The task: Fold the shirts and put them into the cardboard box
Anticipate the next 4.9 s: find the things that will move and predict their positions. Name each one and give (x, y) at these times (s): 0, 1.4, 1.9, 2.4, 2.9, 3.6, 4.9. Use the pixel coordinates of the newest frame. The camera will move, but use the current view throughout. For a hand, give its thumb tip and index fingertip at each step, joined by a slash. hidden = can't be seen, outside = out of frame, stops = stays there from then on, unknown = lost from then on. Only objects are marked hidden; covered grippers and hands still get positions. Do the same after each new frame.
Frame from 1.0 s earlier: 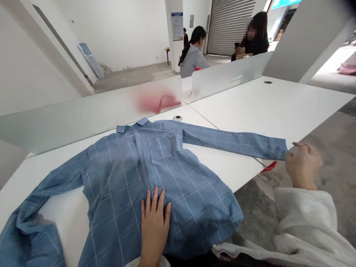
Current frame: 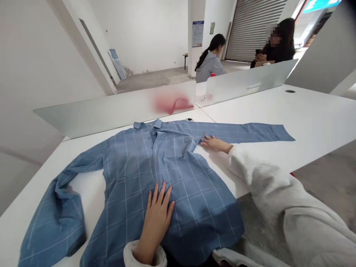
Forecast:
blue plaid shirt: (156, 171) (159, 175) (160, 177) (158, 185) (158, 170) (157, 170) (158, 163)
left hand: (171, 201)/(172, 186) outside outside/(107, 265) outside (126, 208)/(117, 195) (120, 243)/(106, 224) (162, 163)/(159, 160)
right hand: (202, 142)/(201, 136) (222, 172)/(226, 176) (238, 209)/(245, 216) (232, 190)/(226, 183) (149, 193)/(144, 180) (151, 198)/(144, 183) (151, 119)/(149, 119)

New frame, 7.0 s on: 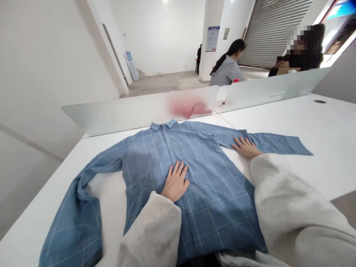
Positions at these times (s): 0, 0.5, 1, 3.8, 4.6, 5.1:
right hand: (233, 147)/(233, 140) (289, 148)/(290, 145) (296, 175)/(292, 175) (188, 239)/(180, 218) (188, 240)/(178, 218) (185, 157)/(176, 147)

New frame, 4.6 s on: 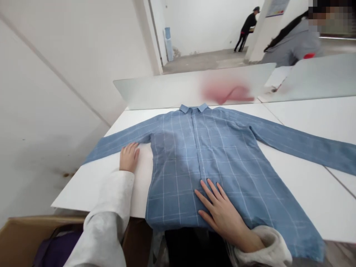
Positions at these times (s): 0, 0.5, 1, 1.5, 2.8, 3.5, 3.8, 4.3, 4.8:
left hand: (136, 149)/(137, 143) (162, 144)/(161, 137) (164, 145)/(163, 137) (163, 145)/(163, 137) (172, 156)/(174, 144) (162, 168)/(167, 159) (151, 218)/(158, 203) (152, 215)/(150, 214) (152, 233)/(139, 233)
right hand: (198, 211)/(193, 191) (211, 141)/(204, 129) (186, 117)/(187, 112) (184, 117)/(186, 109) (189, 119)/(189, 117) (184, 159)/(181, 147) (186, 157)/(182, 148) stops

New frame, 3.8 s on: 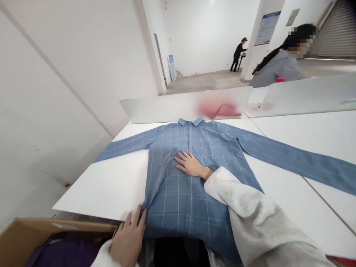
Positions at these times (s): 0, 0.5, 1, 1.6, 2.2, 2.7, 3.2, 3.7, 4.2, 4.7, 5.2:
blue plaid shirt: (190, 167) (191, 165) (191, 166) (190, 167) (190, 167) (191, 164) (188, 167) (198, 166) (195, 168) stops
left hand: (140, 224)/(148, 211) (142, 222)/(140, 222) (139, 238)/(127, 238) (213, 215)/(209, 193) (212, 215)/(208, 193) (212, 215)/(208, 193) (181, 191)/(187, 183) (169, 186)/(177, 178) (170, 185)/(175, 177) (152, 181)/(162, 173) (158, 200)/(158, 188)
right hand: (177, 167)/(175, 158) (178, 167)/(175, 159) (178, 166)/(175, 158) (241, 127)/(242, 116) outside outside (320, 113)/(354, 101) (225, 151)/(221, 142) (233, 153)/(228, 143) (234, 157)/(232, 142) (232, 149)/(235, 136)

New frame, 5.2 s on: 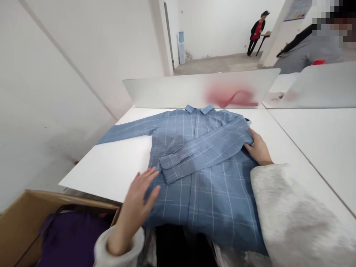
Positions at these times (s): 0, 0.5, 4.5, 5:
left hand: (160, 189)/(159, 176) (176, 178)/(176, 173) (184, 172)/(179, 159) (170, 164)/(167, 165)

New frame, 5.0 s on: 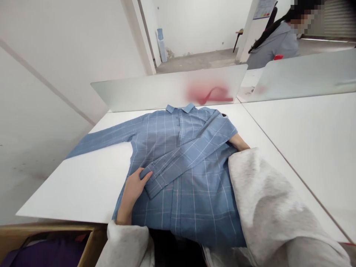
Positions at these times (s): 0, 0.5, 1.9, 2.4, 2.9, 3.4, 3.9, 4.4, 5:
blue plaid shirt: (178, 157) (179, 158) (175, 159) (175, 159) (154, 151) (156, 151) (182, 158) (181, 159) (185, 161)
left hand: (150, 171)/(147, 173) (142, 173)/(139, 171) (82, 170)/(87, 165) (90, 158)/(92, 155) (57, 149)/(65, 146) (58, 118)/(52, 107) (153, 158)/(162, 156) (167, 158)/(172, 154) (142, 143)/(146, 139)

